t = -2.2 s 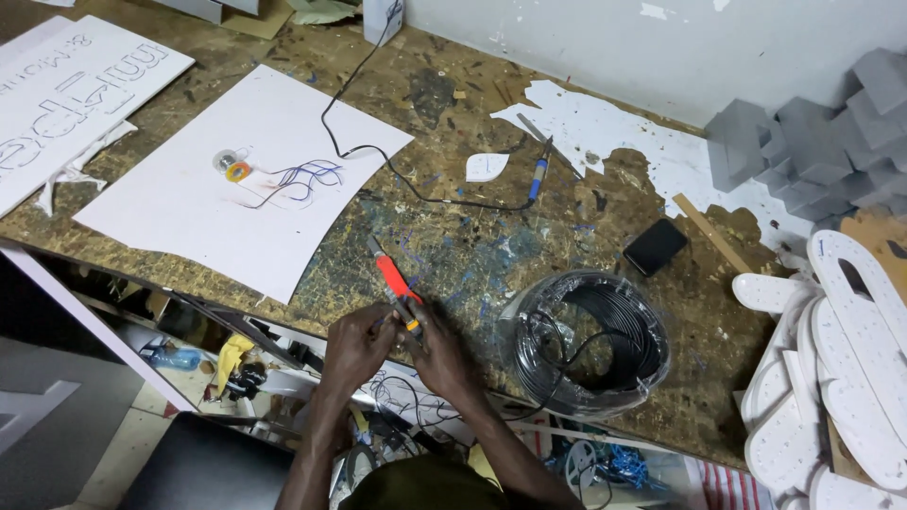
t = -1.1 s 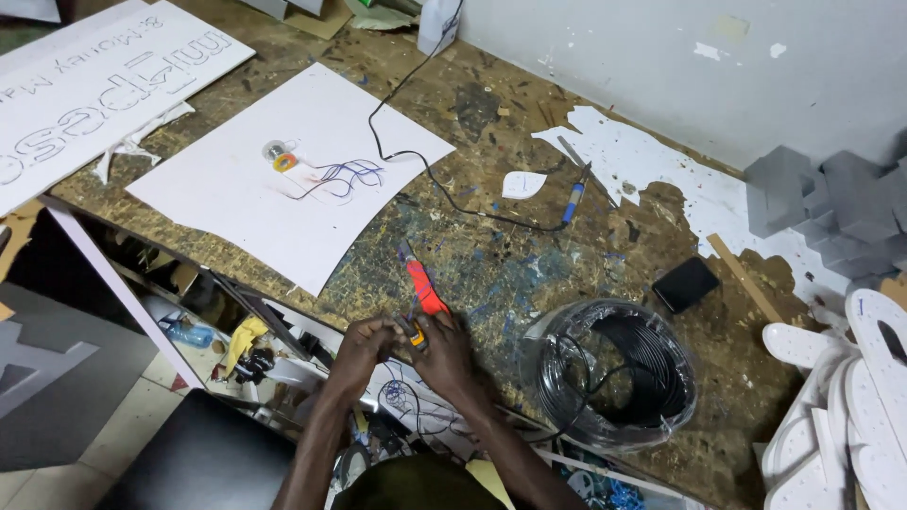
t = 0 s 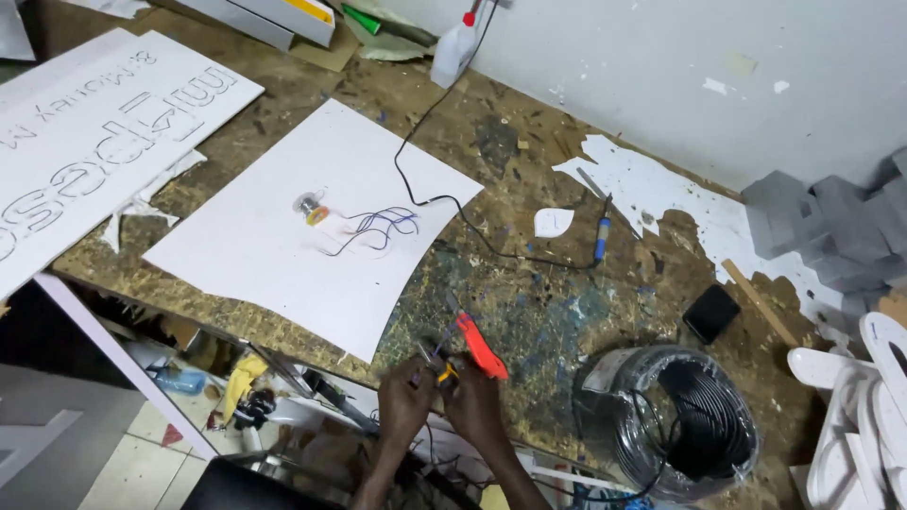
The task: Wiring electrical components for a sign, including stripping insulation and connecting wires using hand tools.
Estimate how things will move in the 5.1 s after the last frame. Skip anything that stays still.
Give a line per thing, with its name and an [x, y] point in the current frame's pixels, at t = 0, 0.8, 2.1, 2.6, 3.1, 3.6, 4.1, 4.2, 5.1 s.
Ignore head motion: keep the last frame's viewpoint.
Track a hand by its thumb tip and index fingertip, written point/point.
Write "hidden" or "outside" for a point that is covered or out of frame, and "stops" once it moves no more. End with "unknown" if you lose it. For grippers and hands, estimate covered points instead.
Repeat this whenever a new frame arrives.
orange-handled pliers: [442, 371] [421, 347] [450, 376] [472, 409] [474, 466] outside outside outside [578, 477]
thin blue wire: [427, 367] [403, 383] [430, 393] [458, 445] [469, 507] outside outside outside outside
left hand: [424, 373]/[429, 380] [392, 372]/[407, 383] [427, 395]/[435, 403] [469, 450]/[471, 457] [479, 507]/outside outside outside outside outside
right hand: [446, 381]/[445, 362] [431, 367]/[427, 334] [450, 401]/[446, 372] [460, 433]/[460, 394] [463, 489]/[453, 475] outside/[591, 492] outside outside [570, 466]/[550, 479]

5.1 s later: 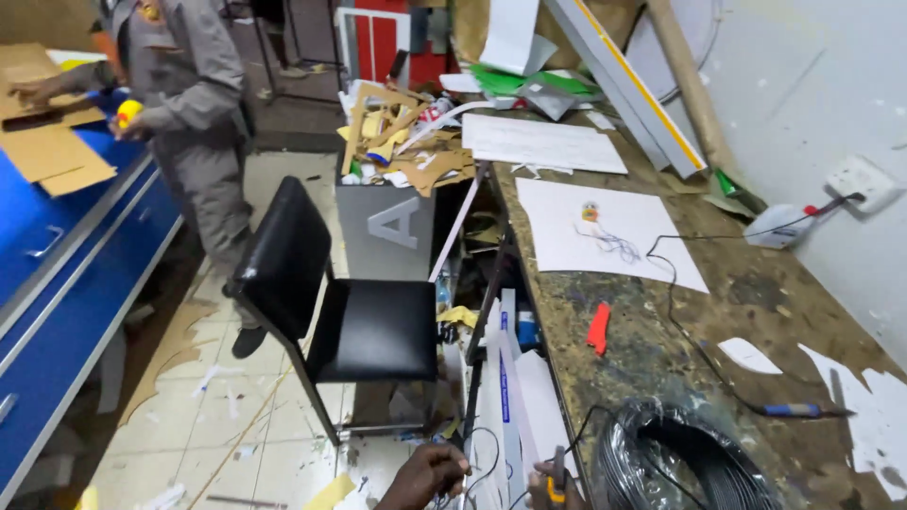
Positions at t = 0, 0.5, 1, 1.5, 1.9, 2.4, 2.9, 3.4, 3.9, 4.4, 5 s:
orange-handled pliers: [556, 489] [474, 474] [469, 428] [476, 374] [456, 363] [476, 345] [502, 350] [544, 373] [629, 389] [621, 371] [599, 328]
thin blue wire: [482, 470] [455, 456] [425, 441] [402, 387] [376, 376] [398, 358] [422, 359] [466, 368] [546, 364] [562, 296] [620, 320]
left hand: [470, 462]/[464, 471] [448, 491]/[447, 494] [416, 441]/[415, 454] [361, 398]/[364, 422] [335, 382]/[344, 411] [349, 376]/[362, 383] [372, 377]/[383, 383] [403, 382]/[414, 388] [500, 361]/[504, 373] [544, 293]/[552, 288] [603, 300]/[626, 294]
right hand: [560, 467]/[538, 462] [475, 458]/[453, 471] [442, 427]/[445, 429] [459, 360]/[467, 355] [439, 350]/[447, 349] [457, 334]/[466, 330] [483, 337]/[494, 333] [528, 355]/[540, 355] [620, 369]/[625, 376] [608, 357]/[623, 363] [586, 321]/[605, 324]

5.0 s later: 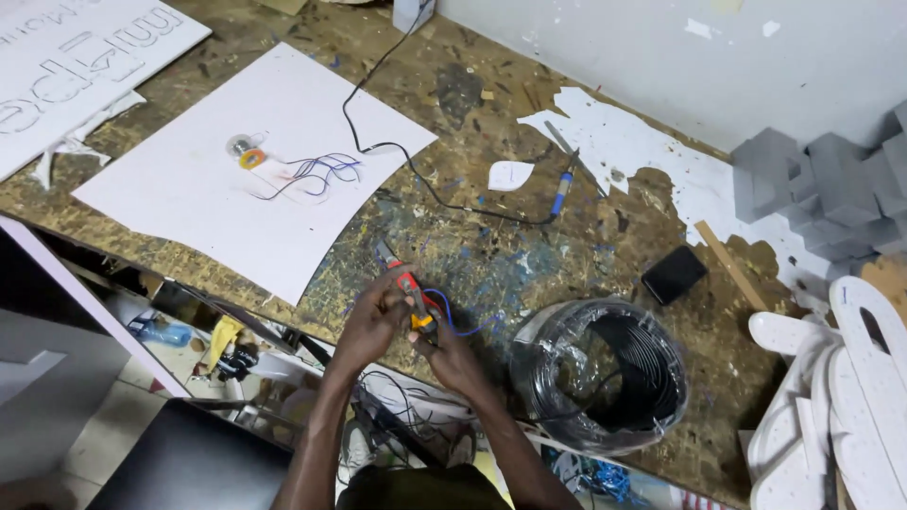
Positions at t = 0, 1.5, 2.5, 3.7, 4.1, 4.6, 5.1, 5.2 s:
orange-handled pliers: [419, 316] [397, 311] [378, 286] [413, 318] [406, 286] [418, 287] [495, 273] [495, 277]
thin blue wire: [432, 295] [383, 303] [351, 267] [359, 272] [374, 299] [379, 306] [403, 293] [404, 296]
left hand: [404, 303]/[412, 267] [379, 293]/[376, 300] [348, 282]/[357, 300] [354, 267]/[352, 267] [368, 301]/[376, 303] [363, 312]/[375, 322] [345, 315]/[361, 310] [344, 320]/[359, 314]
right hand: [407, 330]/[414, 298] [378, 317]/[386, 292] [391, 313]/[388, 275] [427, 341]/[420, 312] [385, 300]/[391, 279] [396, 295]/[405, 275] [474, 263]/[483, 264] [476, 268]/[486, 271]

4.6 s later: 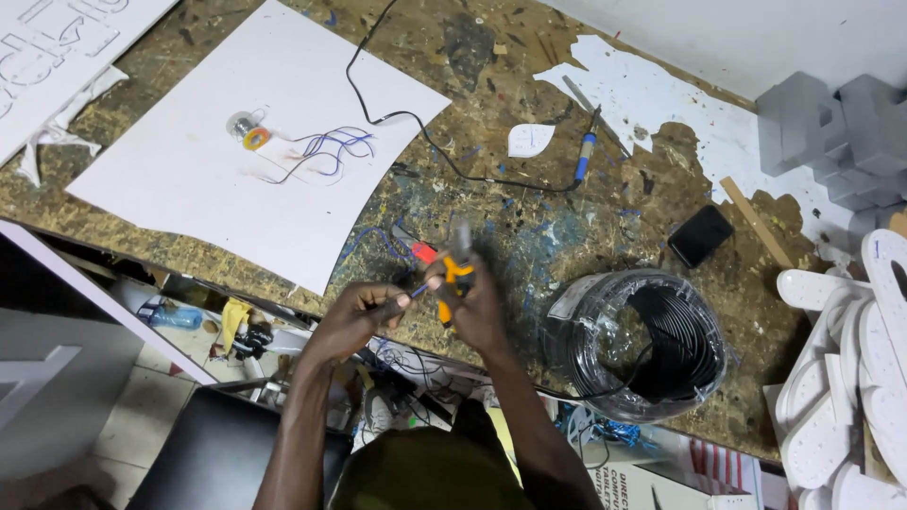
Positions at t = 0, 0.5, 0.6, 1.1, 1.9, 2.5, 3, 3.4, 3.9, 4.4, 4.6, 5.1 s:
orange-handled pliers: [455, 269] [531, 249] [531, 252] [520, 263] [498, 280] [453, 299] [441, 305] [442, 288] [444, 286] [431, 261] [439, 251] [444, 252]
thin blue wire: [417, 292] [439, 276] [440, 278] [435, 296] [428, 262] [465, 259] [459, 285] [451, 256] [432, 251] [425, 240] [418, 240] [438, 239]
left hand: [402, 299]/[415, 308] [383, 304]/[397, 296] [382, 308]/[395, 300] [376, 329]/[395, 321] [399, 280]/[413, 259] [439, 291]/[445, 248] [435, 298]/[439, 276] [425, 284]/[435, 293] [422, 283]/[418, 290] [419, 263]/[413, 269] [425, 250]/[425, 255] [424, 247]/[429, 264]
right hand: [434, 279]/[441, 257] [510, 240]/[518, 240] [511, 245]/[520, 246] [501, 251]/[533, 248] [481, 281]/[491, 265] [433, 309]/[440, 284] [420, 310]/[424, 294] [422, 300]/[428, 291] [430, 301]/[435, 283] [424, 287]/[427, 271] [435, 281]/[435, 257] [443, 269]/[448, 244]

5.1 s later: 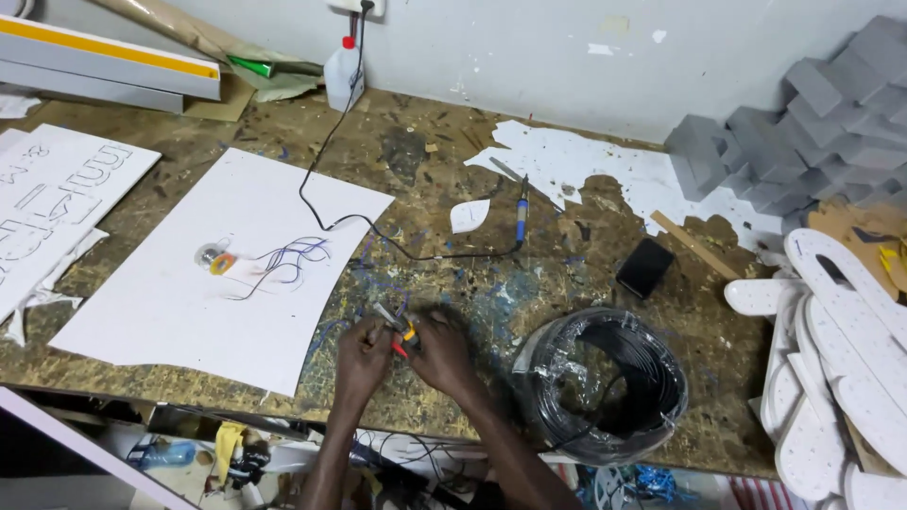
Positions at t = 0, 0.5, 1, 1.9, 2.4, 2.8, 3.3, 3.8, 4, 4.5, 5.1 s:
orange-handled pliers: [404, 329] [394, 338] [404, 350] [424, 342] [488, 304] [507, 297] [504, 294] [477, 327] [466, 377] [410, 374] [400, 375]
thin blue wire: [395, 317] [376, 330] [356, 342] [399, 359] [413, 341] [415, 342] [417, 361] [352, 359] [334, 347] [386, 335] [384, 344]
left hand: [383, 328]/[390, 342] [382, 342]/[389, 348] [339, 326]/[352, 340] [398, 364]/[405, 369] [376, 368]/[390, 380] [374, 376]/[384, 378] [370, 407]/[390, 410] [335, 375]/[344, 366] [328, 365]/[336, 358] [392, 353]/[398, 349] [381, 371]/[392, 369]
right hand: [405, 344]/[407, 321] [398, 357]/[391, 326] [435, 357]/[407, 332] [400, 359]/[400, 345] [466, 298]/[469, 302] [485, 290]/[495, 282] [482, 283]/[503, 280] [463, 319]/[467, 304] [443, 375]/[448, 358] [390, 388]/[394, 366] [377, 392]/[383, 371]

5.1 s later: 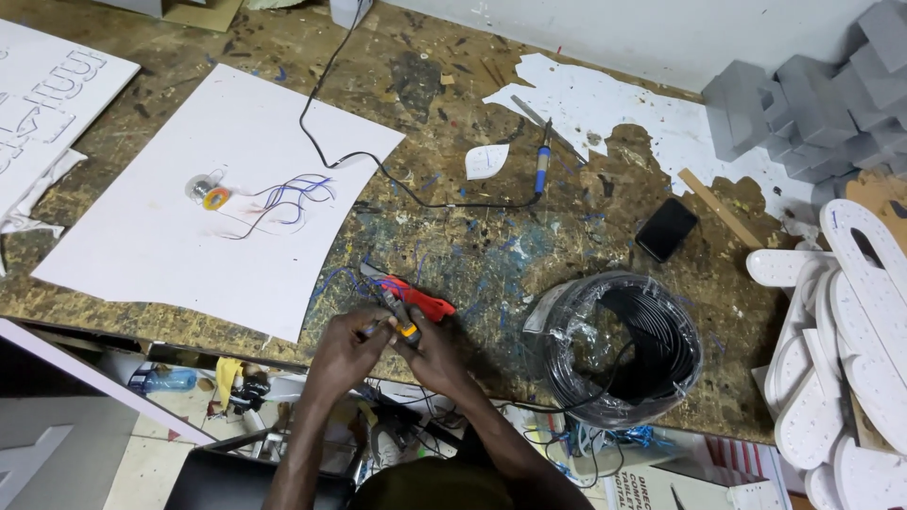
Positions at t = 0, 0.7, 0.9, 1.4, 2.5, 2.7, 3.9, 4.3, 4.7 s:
orange-handled pliers: [405, 327] [379, 324] [387, 321] [403, 324] [444, 298] [442, 309] [521, 265] [430, 329] [416, 331]
thin blue wire: [390, 295] [377, 296] [382, 300] [403, 306] [410, 319] [413, 328] [390, 313] [386, 278] [406, 292]
left hand: [387, 324]/[399, 321] [361, 304]/[373, 323] [362, 311]/[372, 323] [379, 323]/[386, 328] [399, 323]/[412, 325] [409, 331]/[420, 337] [369, 337]/[386, 332] [381, 303]/[396, 285] [395, 323]/[406, 279]
right hand: [380, 343]/[388, 321] [369, 332]/[373, 304] [380, 324]/[377, 294] [401, 329]/[388, 301] [420, 320]/[425, 295] [417, 323]/[418, 312] [506, 256]/[512, 242] [413, 344]/[416, 322] [396, 342]/[399, 323]

